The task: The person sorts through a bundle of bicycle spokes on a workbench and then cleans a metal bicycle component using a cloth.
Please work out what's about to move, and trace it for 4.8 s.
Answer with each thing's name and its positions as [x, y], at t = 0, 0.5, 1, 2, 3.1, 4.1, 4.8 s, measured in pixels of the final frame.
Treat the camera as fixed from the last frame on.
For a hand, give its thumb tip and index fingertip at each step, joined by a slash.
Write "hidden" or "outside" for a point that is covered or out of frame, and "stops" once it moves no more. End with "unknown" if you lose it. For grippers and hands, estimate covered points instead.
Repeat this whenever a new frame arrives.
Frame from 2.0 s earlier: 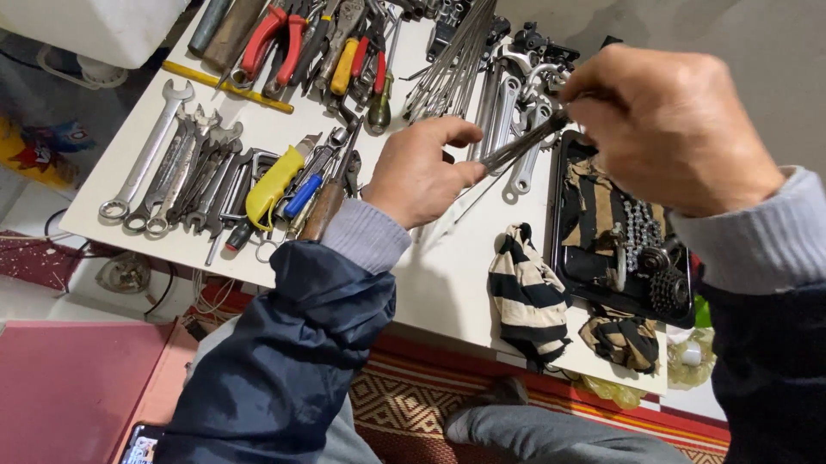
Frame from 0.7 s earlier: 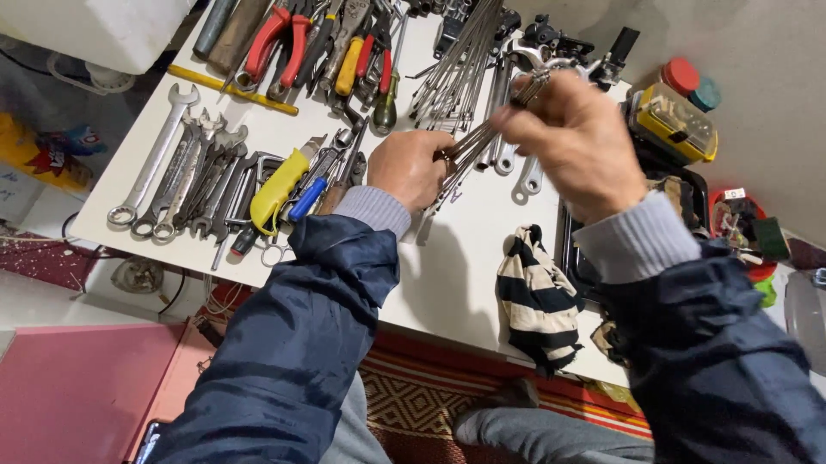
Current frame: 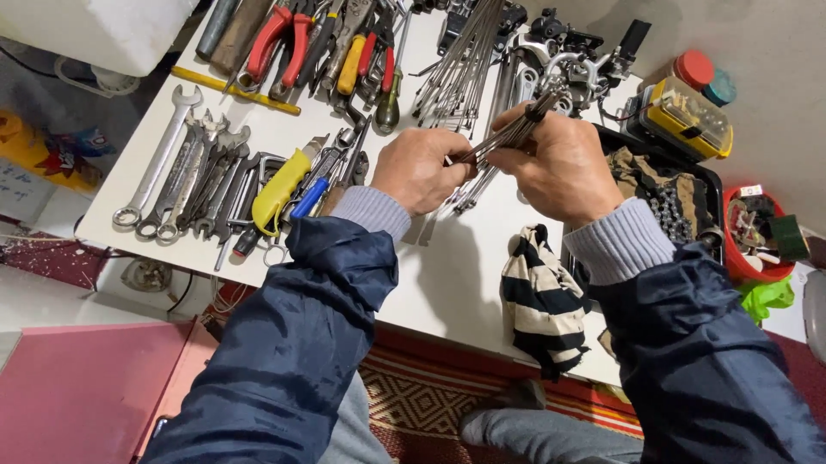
bundle of metal bicycle spokes: [493, 147] [501, 154] [491, 157] [476, 151] [463, 139] [472, 150] [481, 143]
left hand: [470, 169]/[471, 164] [462, 163]/[468, 160] [457, 170]/[460, 139] [451, 172]/[467, 166] [445, 168]/[456, 159] [519, 114]/[499, 64] [524, 86]/[515, 76]
right hand: [494, 156]/[489, 126] [502, 184]/[486, 140] [490, 180]/[489, 134] [483, 149]/[481, 144] [470, 142]/[469, 136] [479, 150]/[496, 162] [485, 152]/[485, 146]

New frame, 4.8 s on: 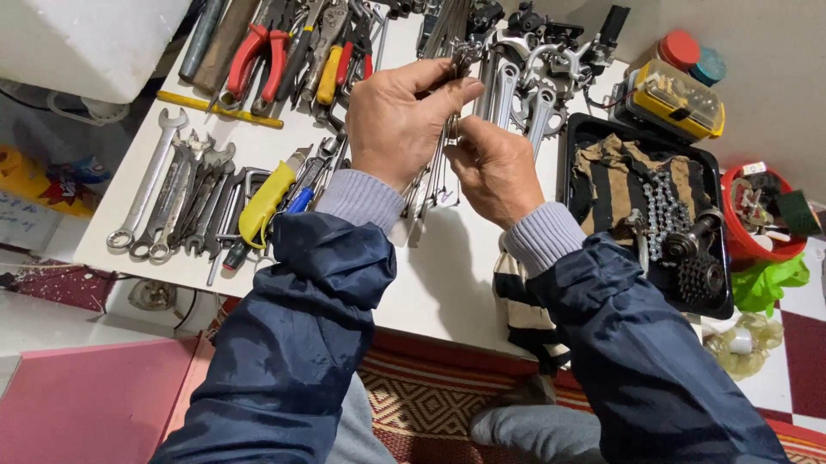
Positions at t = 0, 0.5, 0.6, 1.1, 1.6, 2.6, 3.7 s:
bundle of metal bicycle spokes: [441, 142] [436, 142] [436, 142] [442, 136] [433, 123] [422, 111] [414, 146]
black and white striped cloth: [525, 307] [525, 307] [525, 307] [525, 307] [525, 307] [525, 307] [543, 286]
left hand: [478, 82]/[470, 72] [474, 80]/[456, 56] [475, 84]/[453, 52] [491, 84]/[481, 55] [494, 65]/[488, 40] [480, 29]/[468, 37] [423, 8]/outside
right hand: [457, 150]/[455, 145] [500, 220]/[507, 191] [509, 248]/[521, 214] [522, 314]/[527, 262] [527, 316]/[528, 261] [527, 315]/[526, 267] [565, 296]/[551, 279]

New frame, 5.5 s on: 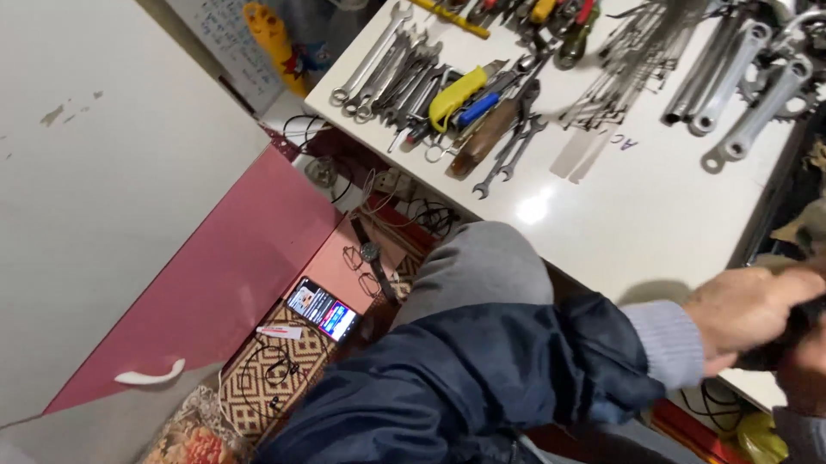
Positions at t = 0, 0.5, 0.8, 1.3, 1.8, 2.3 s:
black and white striped cloth: [790, 329] [783, 299] [778, 280] outside outside [758, 297]
left hand: [823, 277]/[807, 324] outside [801, 273]/[757, 308] [773, 315]/[759, 314] [806, 289]/[765, 314] [793, 294]/[769, 270]

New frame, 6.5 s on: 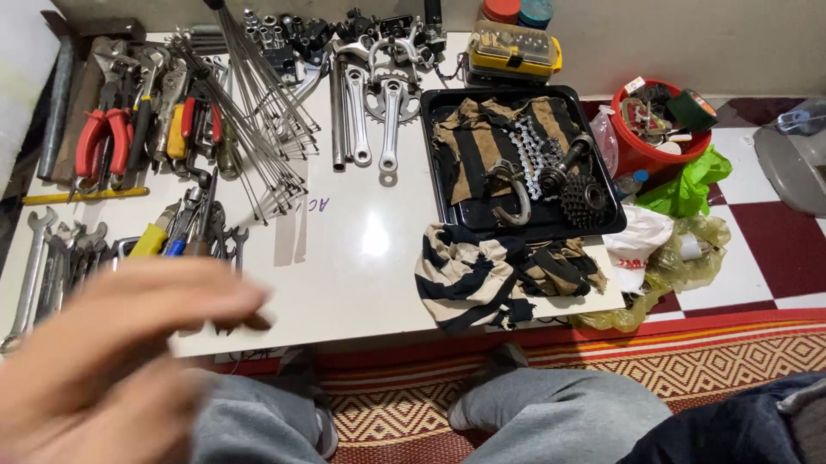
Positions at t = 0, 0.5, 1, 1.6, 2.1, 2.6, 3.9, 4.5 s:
horseshoe-shaped metal brake shoe: [514, 193] [514, 193] [514, 193] [514, 193] [514, 193] [516, 181] [466, 162] [376, 236]
left hand: [250, 333]/[260, 308] [385, 303]/[365, 303] [397, 344]/[378, 339] [380, 329]/[361, 333] [383, 333]/[372, 326] [378, 327]/[370, 319] [371, 232]/[367, 221] [330, 194]/[371, 223]

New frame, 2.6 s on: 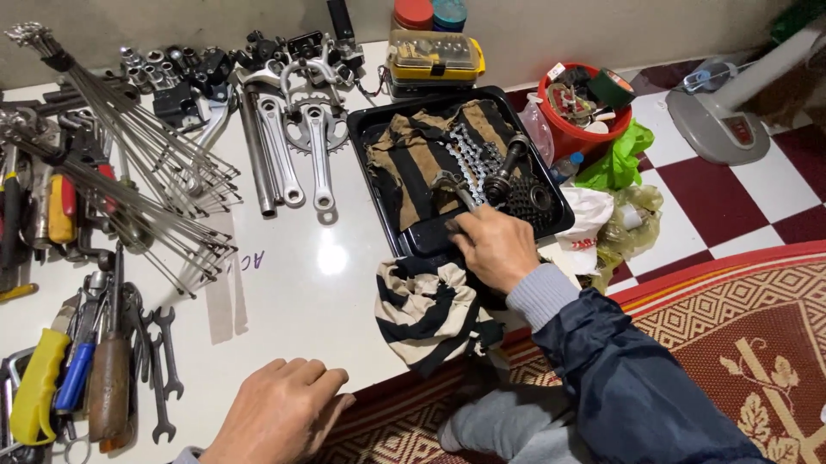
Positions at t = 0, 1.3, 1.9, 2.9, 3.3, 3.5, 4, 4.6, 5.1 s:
black and white striped cloth: [432, 312] [432, 312] [432, 312] [325, 311] [369, 312] [338, 325] [401, 285] [367, 299] [358, 295]
horseshoe-shaped metal brake shoe: [463, 198] [408, 202] [323, 304] [326, 341] [322, 307] [315, 337] [316, 290] [329, 275] [329, 275]
left hand: [347, 396]/[336, 389] [315, 310]/[310, 288] [256, 278]/[314, 292] [308, 282]/[339, 310] [269, 272]/[317, 296] [296, 275]/[335, 302] [229, 270]/[287, 283] [293, 290]/[311, 282] [301, 293]/[316, 286]
right hand: [452, 235]/[456, 223] [413, 248]/[422, 243] [381, 319]/[362, 298] [347, 316]/[329, 292] [375, 275]/[373, 242] [356, 317]/[327, 283] [411, 207]/[416, 220] [371, 258]/[360, 248] [365, 271]/[348, 250]

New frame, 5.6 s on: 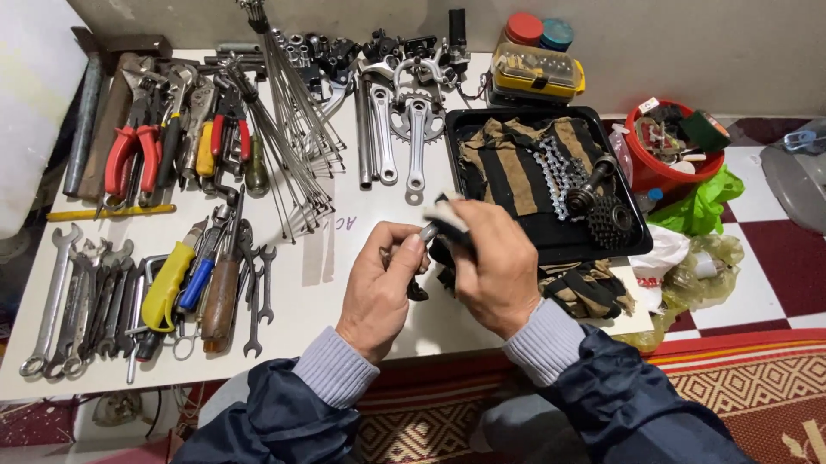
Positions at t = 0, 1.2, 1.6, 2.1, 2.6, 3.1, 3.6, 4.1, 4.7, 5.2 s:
black and white striped cloth: [452, 238] [475, 272] [473, 267] [491, 264] [478, 260] [471, 248] [463, 248] [447, 257] [471, 271] [456, 264]
horseshoe-shaped metal brake shoe: [427, 242] [460, 237] [459, 240] [457, 231] [437, 248] [430, 241] [430, 239] [431, 240] [427, 242] [428, 248]
left hand: [414, 237]/[425, 237] [447, 248]/[454, 264] [449, 252]/[454, 268] [435, 244]/[447, 262] [419, 238]/[439, 259] [403, 224]/[426, 225] [406, 225]/[430, 217] [408, 227]/[431, 218] [392, 225]/[420, 226] [406, 229]/[434, 237]
right hand: [456, 232]/[447, 207] [496, 212]/[478, 212] [497, 214]/[482, 212] [505, 207]/[488, 202] [482, 224]/[472, 208] [467, 235]/[467, 227] [469, 225]/[477, 201] [454, 226]/[453, 228] [479, 227]/[475, 229] [457, 229]/[456, 213]

